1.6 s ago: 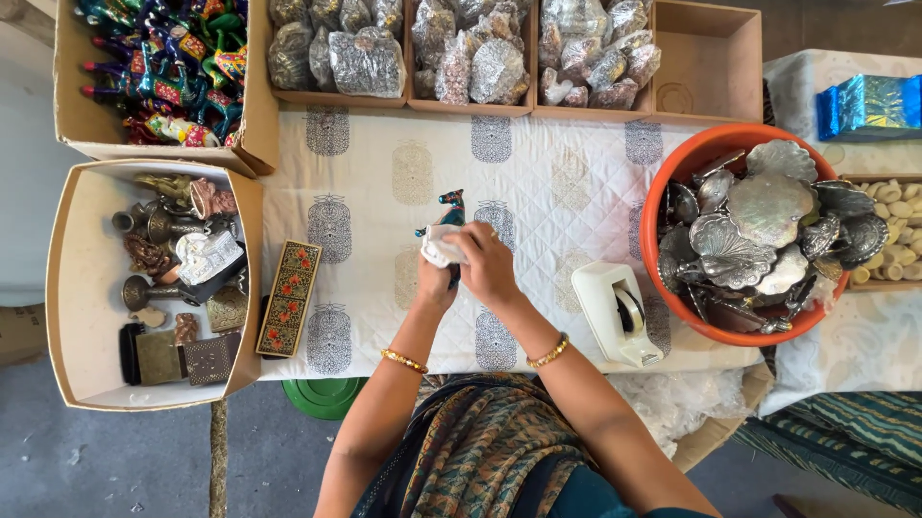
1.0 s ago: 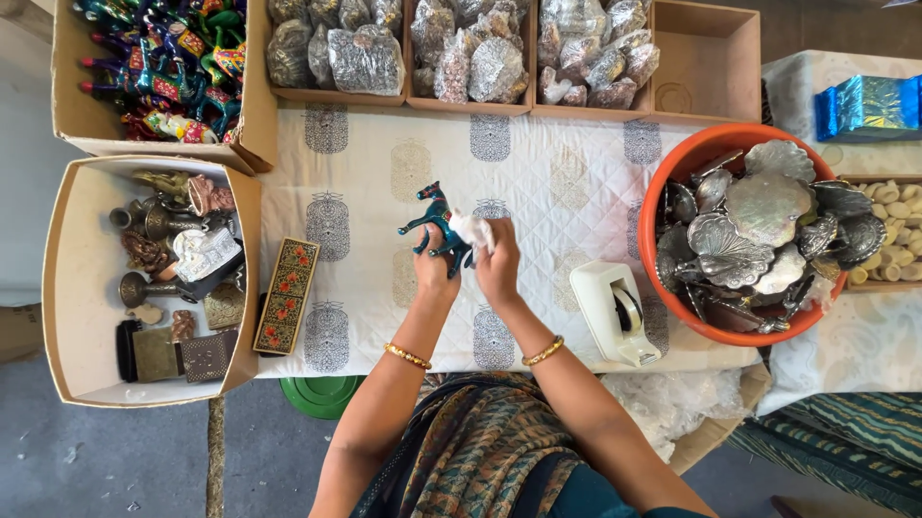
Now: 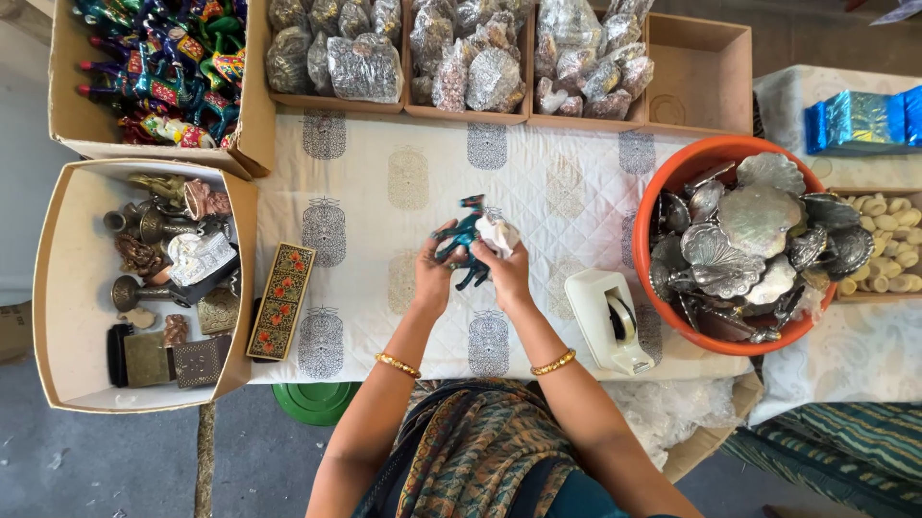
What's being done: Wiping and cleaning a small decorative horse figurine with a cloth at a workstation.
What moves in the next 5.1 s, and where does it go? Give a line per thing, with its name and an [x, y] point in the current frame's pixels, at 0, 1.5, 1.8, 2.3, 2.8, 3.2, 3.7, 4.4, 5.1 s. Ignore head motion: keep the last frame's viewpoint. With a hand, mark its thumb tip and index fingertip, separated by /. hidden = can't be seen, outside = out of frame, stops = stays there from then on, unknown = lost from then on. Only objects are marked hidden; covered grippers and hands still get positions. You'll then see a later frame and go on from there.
teal painted horse figurine: [465, 242] [477, 256] [467, 263] [462, 273] [446, 251] [467, 252] [438, 240] [457, 264] [461, 270]
white wiping cloth: [497, 233] [498, 215] [480, 230] [482, 236] [471, 257] [492, 221] [467, 265] [457, 245] [478, 242]
left hand: [460, 247]/[452, 222] [465, 243]/[447, 235] [467, 251]/[463, 247] [457, 247]/[454, 235] [458, 246]/[439, 224] [479, 257]/[465, 230] [440, 231]/[432, 216] [450, 246]/[458, 232] [455, 247]/[459, 244]
right hand: [473, 245]/[484, 225] [501, 224]/[488, 220] [479, 244]/[473, 228] [481, 251]/[474, 235] [464, 256]/[463, 241] [487, 229]/[482, 209] [462, 263]/[461, 247] [475, 252]/[463, 234] [493, 246]/[479, 232]

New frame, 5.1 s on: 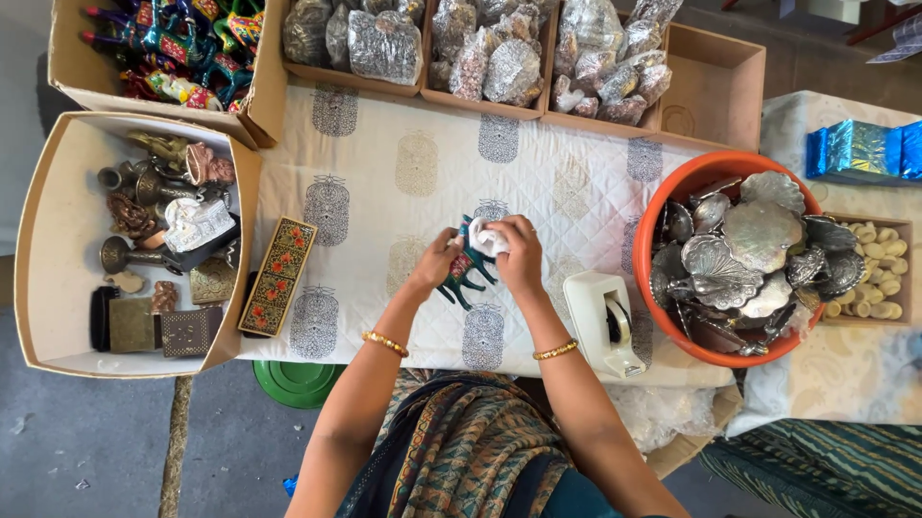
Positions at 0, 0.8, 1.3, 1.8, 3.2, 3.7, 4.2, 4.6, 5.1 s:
teal painted horse figurine: [464, 265] [443, 243] [439, 254] [440, 248] [439, 245] [432, 249] [432, 249] [432, 249] [430, 261]
white wiping cloth: [487, 237] [497, 229] [446, 227] [466, 254] [462, 259] [440, 236] [440, 234] [459, 225] [426, 242]
left hand: [460, 240]/[464, 238] [442, 261]/[434, 227] [439, 260]/[431, 235] [437, 259]/[429, 235] [437, 259]/[431, 235] [453, 302]/[451, 283] [384, 336]/[377, 331] [352, 343]/[364, 312] [432, 287]/[431, 258]
right hand: [501, 243]/[490, 227] [502, 232]/[504, 216] [465, 246]/[446, 219] [475, 275]/[469, 261] [471, 279]/[459, 262] [458, 249]/[442, 232] [457, 251]/[438, 228] [471, 232]/[461, 219] [440, 244]/[424, 240]

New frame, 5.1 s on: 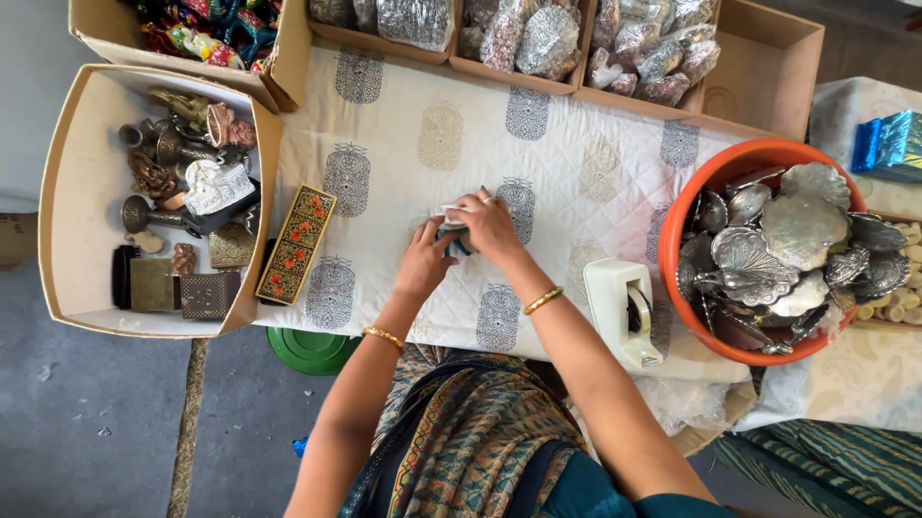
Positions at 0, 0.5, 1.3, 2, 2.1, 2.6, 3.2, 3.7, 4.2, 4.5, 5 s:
teal painted horse figurine: [455, 237] [453, 235] [462, 234] [460, 236] [459, 233] [466, 237] [464, 234] [473, 233] [471, 239] [475, 242] [465, 236]
white wiping cloth: [452, 217] [452, 220] [468, 206] [471, 213] [463, 196] [484, 236] [499, 245] [490, 245] [478, 212] [504, 245] [483, 207]
left hand: [455, 263]/[456, 234] [452, 250]/[437, 218] [463, 256]/[451, 215] [464, 258]/[452, 215] [464, 258]/[451, 216] [465, 260]/[456, 217] [469, 258]/[451, 219] [479, 267]/[469, 227] [477, 261]/[466, 231] [464, 261]/[475, 231] [466, 259]/[478, 230]
right hand: [466, 220]/[450, 214] [465, 221]/[450, 216] [475, 215]/[474, 206] [484, 221]/[472, 207] [471, 204]/[469, 194] [498, 244]/[487, 237] [517, 256]/[506, 249] [492, 252]/[494, 241] [488, 225]/[483, 211] [508, 255]/[505, 242] [487, 208]/[490, 207]

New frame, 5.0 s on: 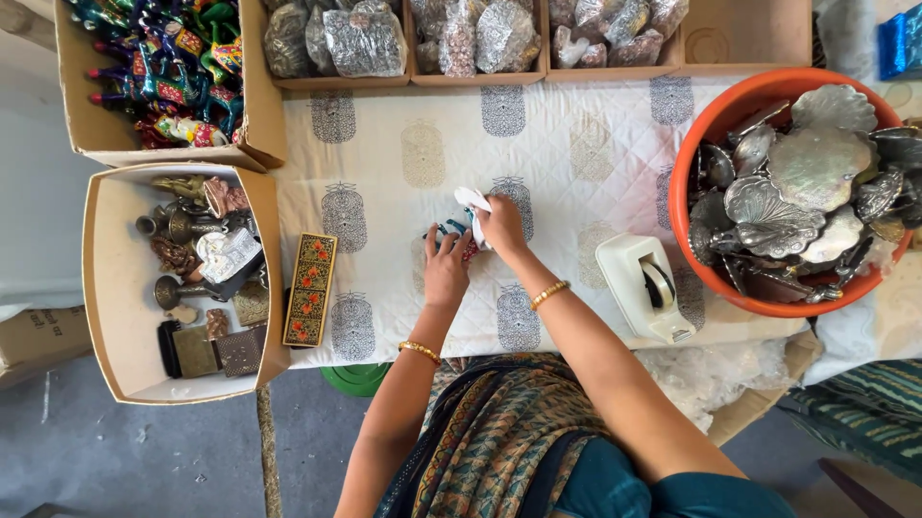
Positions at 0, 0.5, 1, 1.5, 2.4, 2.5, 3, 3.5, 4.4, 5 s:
teal painted horse figurine: [458, 240] [458, 241] [461, 242] [463, 242] [304, 251] [305, 253] [369, 235] [452, 208] stops
white wiping cloth: [474, 206] [476, 208] [484, 218] [512, 226] [466, 118] [454, 131] [492, 188] [432, 326] [502, 191] [492, 220]
left hand: [465, 263]/[469, 232] [462, 262]/[471, 232] [463, 264]/[474, 235] [464, 262]/[467, 230] [323, 258]/[288, 235] [323, 259]/[289, 238] [383, 247]/[355, 217] [453, 227]/[457, 194] [454, 216]/[437, 199] [467, 207]/[459, 192]
right hand: [478, 205]/[481, 203] [480, 208]/[485, 207] [487, 224]/[493, 219] [524, 237]/[522, 228] [475, 138]/[460, 120] [459, 140]/[452, 135] [508, 195]/[493, 183] [434, 334]/[420, 340] [507, 193]/[507, 178] [500, 219]/[495, 205]

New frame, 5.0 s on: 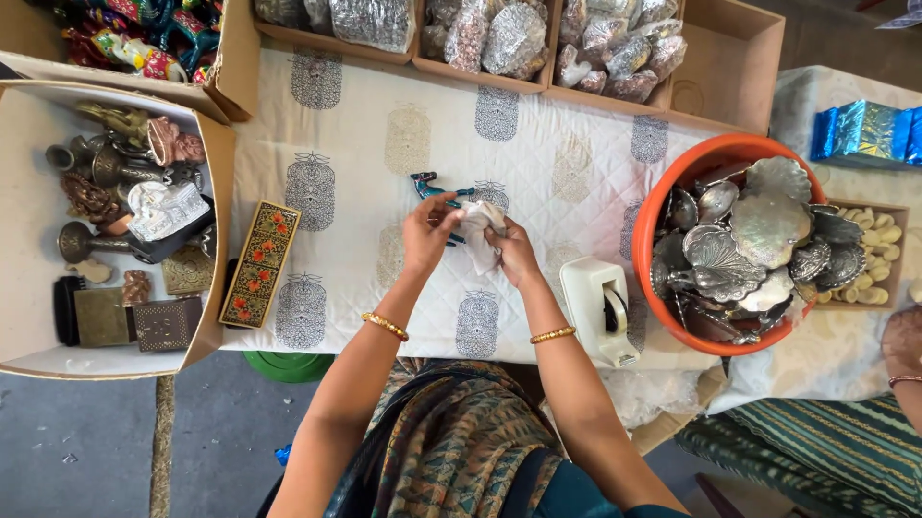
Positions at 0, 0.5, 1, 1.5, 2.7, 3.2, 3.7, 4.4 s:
white wiping cloth: [480, 230] [499, 228] [495, 224] [488, 217] [477, 214] [468, 205] [486, 182] [444, 183]
left hand: [461, 213]/[456, 196] [372, 258]/[353, 267] [289, 352]/[321, 317] [357, 295]/[362, 276] [446, 222]/[431, 190] stops
right hand: [485, 230]/[482, 215] [504, 226]/[503, 210] [501, 223]/[501, 207] [492, 232]/[498, 219] [486, 212]/[471, 208] [474, 204]/[467, 193] [499, 184]/[492, 172] [459, 189]/[445, 183]

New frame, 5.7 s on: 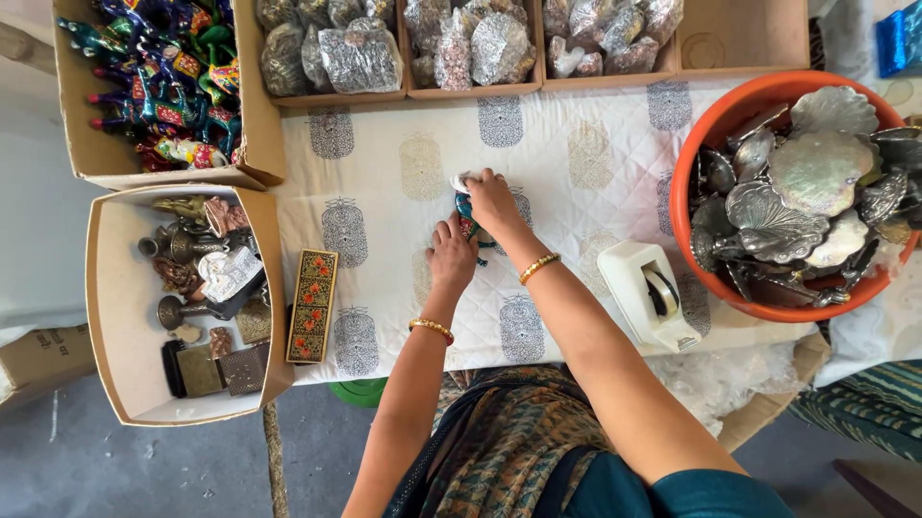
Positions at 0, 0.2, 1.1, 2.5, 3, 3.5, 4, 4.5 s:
white wiping cloth: [462, 183] [477, 187] [499, 225] [480, 233] [481, 214] [509, 233] [484, 244] [480, 244]
right hand: [477, 199]/[469, 184] [485, 204]/[481, 189] [509, 232]/[496, 233] [498, 248]/[481, 235] [502, 224]/[482, 211] [530, 246]/[512, 237] [491, 261]/[485, 250] [489, 257]/[476, 238]

